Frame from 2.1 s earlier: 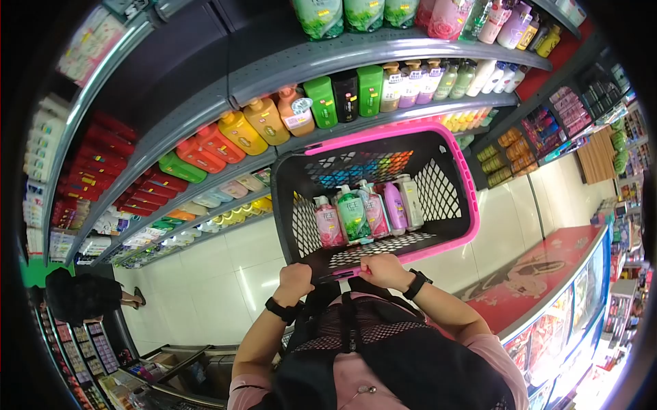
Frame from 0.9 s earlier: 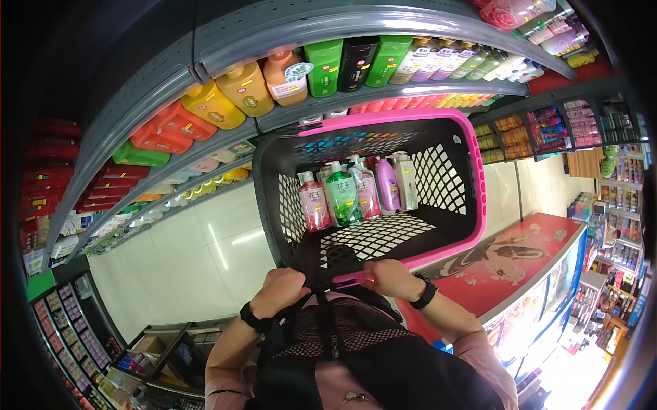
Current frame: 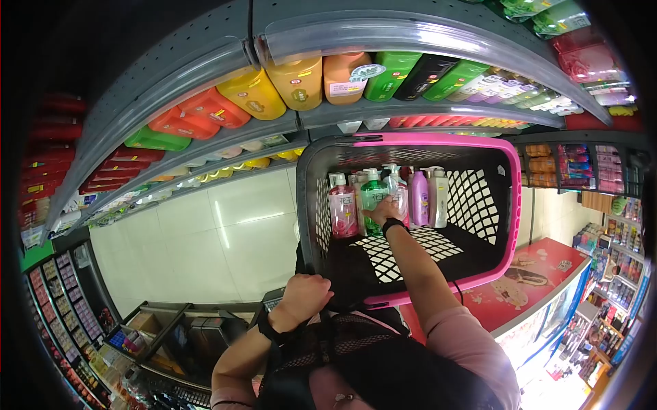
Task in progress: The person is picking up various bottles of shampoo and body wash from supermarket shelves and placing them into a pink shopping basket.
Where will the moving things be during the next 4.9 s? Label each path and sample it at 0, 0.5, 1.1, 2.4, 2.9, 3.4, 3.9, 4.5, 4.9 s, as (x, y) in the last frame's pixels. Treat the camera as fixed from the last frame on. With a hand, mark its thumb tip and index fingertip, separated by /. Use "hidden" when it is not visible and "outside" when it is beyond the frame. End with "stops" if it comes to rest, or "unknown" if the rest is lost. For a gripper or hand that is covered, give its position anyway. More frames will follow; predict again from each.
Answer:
green pump shampoo bottle: (373, 201) (372, 201) (390, 198) (375, 203) stops
left hand: (331, 295)/(320, 292) (332, 292)/(321, 291) (333, 292)/(321, 290) (334, 290)/(320, 289) (335, 289)/(320, 289) (335, 267)/(321, 263) (336, 281)/(324, 276) outside (544, 64)/outside
right hand: (364, 213)/(392, 197) (363, 215)/(395, 196) (378, 214)/(405, 199) (366, 220)/(392, 203) (364, 218)/(396, 200) (381, 204)/(387, 195) (403, 237)/(405, 233) (410, 235)/(415, 230) (553, 97)/(562, 76)

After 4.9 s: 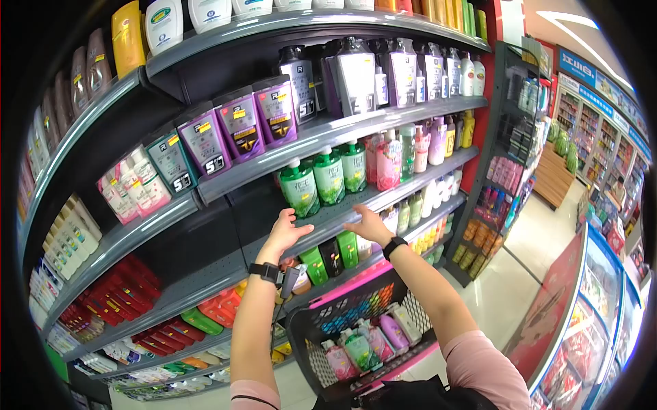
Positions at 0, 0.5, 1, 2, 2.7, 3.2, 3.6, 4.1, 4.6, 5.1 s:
green pump shampoo bottle: (299, 190) (299, 189) (299, 192) (376, 320) (376, 334) (379, 343) (381, 337) stops
green pump shampoo bottle: (328, 177) (326, 177) (329, 178) (403, 296) (395, 324) (398, 328) (399, 331) (420, 299) stops
left hand: (314, 230)/(297, 212) (308, 193)/(283, 186) (314, 198)/(289, 189) (386, 322)/(370, 310) (388, 329)/(373, 332) (389, 337)/(369, 340) (389, 335)/(381, 338) (359, 220)/(351, 209) (322, 153)/(309, 146) (315, 150)/(305, 145)
right hand: (346, 227)/(355, 209) (319, 176)/(335, 147) (320, 179)/(337, 152) (397, 300)/(399, 276) (387, 324)/(396, 308) (387, 324)/(398, 314) (395, 320)/(398, 315) (374, 215)/(374, 204) (339, 145)/(346, 134) (347, 156)/(354, 145)

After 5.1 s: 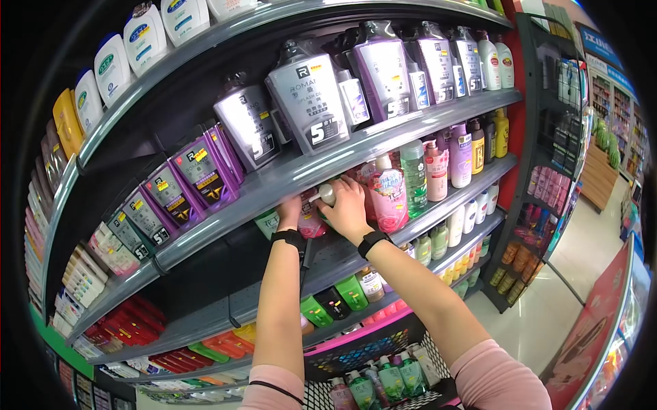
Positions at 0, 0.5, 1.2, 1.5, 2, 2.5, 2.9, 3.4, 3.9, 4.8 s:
pink pump shampoo bottle: (311, 217) (303, 235) (365, 388) (368, 391) (377, 393) (371, 392) stops
green pump shampoo bottle: (335, 210) (343, 233) (407, 371) (410, 378) (409, 382) (404, 379) stops
green pump shampoo bottle: (268, 222) (268, 222) (268, 222) (268, 222) (268, 222) (268, 222) (268, 222) (278, 227) (265, 250) (292, 386)
pink pump shampoo bottle: hidden (306, 204) (306, 204) (306, 204) (306, 204) (306, 204) (306, 204) (306, 204) (306, 206) (302, 293)
left hand: (299, 187)/(289, 181) (294, 235)/(265, 230) (354, 371)/(342, 364) (362, 373)/(355, 367) (373, 374)/(361, 371) (370, 386)/(366, 378) (361, 376)/(364, 364) (275, 221)/(257, 208) (276, 261)/(251, 245) (307, 401)/(288, 379)
right hand: (321, 200)/(330, 184) (328, 231)/(331, 211) (390, 354)/(398, 346) (392, 356)/(400, 350) (392, 360)/(402, 354) (393, 363)/(404, 356) (343, 332)/(346, 320) (302, 217)/(309, 190) (281, 181)/(286, 169) (294, 290)/(302, 266)

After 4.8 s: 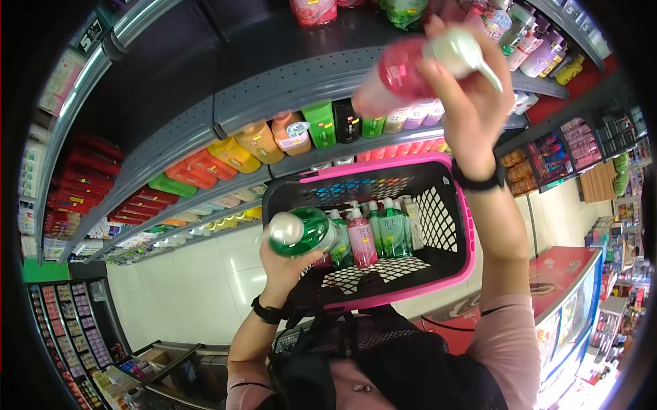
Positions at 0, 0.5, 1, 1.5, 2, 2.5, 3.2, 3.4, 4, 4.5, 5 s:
pink pump shampoo bottle: (395, 78) (359, 237) (338, 244) (335, 245) (334, 245) (329, 238) stops
pink pump shampoo bottle: (313, 9) (313, 9) (313, 9) (313, 9) (313, 9) (313, 9) (307, 12) (303, 40) (230, 183) (241, 237) (259, 223)
left hand: (321, 256)/(294, 220) (315, 240)/(309, 235) (321, 240)/(306, 239) (324, 238)/(305, 238) (339, 245)/(332, 239) (327, 238)/(331, 220) (290, 220)/(288, 205) (274, 168)/(254, 141) (247, 180)/(215, 160) (258, 244)/(238, 221) (277, 229)/(252, 193)
right hand: (421, 62)/(445, 34) (349, 207)/(355, 198) (326, 214)/(336, 207) (326, 214)/(336, 214) (326, 223)/(332, 220) outside (284, 2)/outside (277, 49)/outside (237, 183)/(179, 96) outside outside

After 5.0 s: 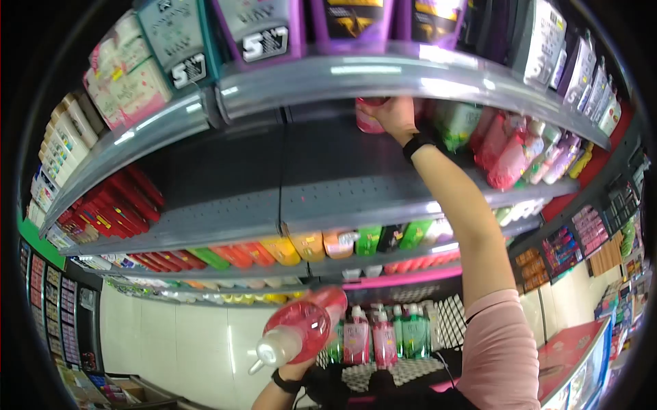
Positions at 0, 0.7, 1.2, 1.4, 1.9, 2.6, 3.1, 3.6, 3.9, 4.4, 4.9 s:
pink pump shampoo bottle: (307, 323) (378, 342) (375, 331) (372, 339) stops
pair of pink pump shampoo bottles: (374, 115) (493, 306) (407, 340) stops
green pump shampoo bottle: (458, 125) (458, 125) (458, 125) (458, 125) (458, 125) (458, 125) (458, 125) (457, 119) (457, 122) (461, 131) (466, 203)
left hand: (336, 336)/(313, 299) (397, 364)/(389, 342) (385, 347)/(373, 340) (383, 351)/(373, 345) (383, 352)/(371, 348) (379, 353)/(359, 351) (448, 279)/(447, 268) (463, 128)/(451, 113) (470, 132)/(454, 113) (473, 151)/(454, 120) (475, 228)/(464, 182)
right hand: (360, 104)/(374, 84) (500, 337)/(518, 276) (402, 332)/(409, 315) (394, 333)/(406, 320) (396, 333)/(409, 319) (413, 334)/(416, 320) (446, 257)/(446, 246) (474, 152)/(482, 137) (527, 146)/(553, 135) (513, 143)/(547, 138) (512, 163)/(544, 146)

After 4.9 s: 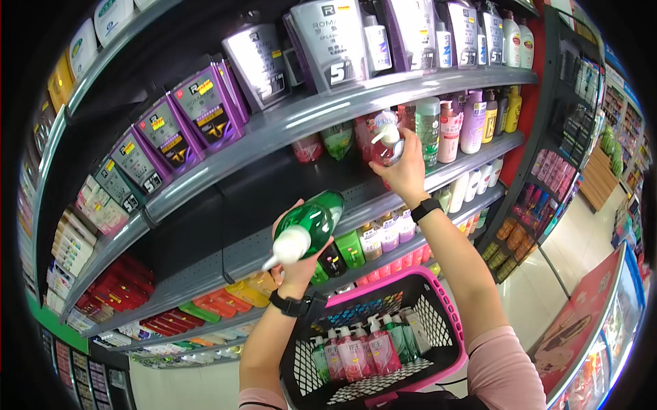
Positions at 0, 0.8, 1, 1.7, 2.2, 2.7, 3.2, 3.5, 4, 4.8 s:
green pump shampoo bottle: (310, 223) (363, 350) (379, 351) (398, 341) (400, 342) (406, 340) stops
pink pump bottle with floral tag: (387, 150) (407, 332) (412, 327) (416, 334) (416, 331) (421, 331) stops
pink pump bottle with floral tag: (370, 135) (370, 135) (370, 135) (370, 135) (370, 135) (370, 135) (384, 137) (376, 140) (340, 161) (316, 231)
left hand: (333, 239)/(298, 209) (371, 359)/(362, 344) (384, 353)/(381, 344) (405, 339)/(399, 339) (410, 342)/(402, 340) (403, 336)/(391, 342) (356, 214)/(350, 211) (352, 192)/(342, 181) (355, 176)/(330, 157) (323, 232)/(299, 203)
right hand: (376, 163)/(402, 129) (396, 337)/(405, 303) (398, 327)/(410, 302) (406, 326)/(416, 314) (408, 321)/(413, 316) (383, 260)/(396, 238) (368, 150)/(405, 138) (367, 153)/(396, 140) (362, 155)/(385, 132) (357, 132)/(389, 114)

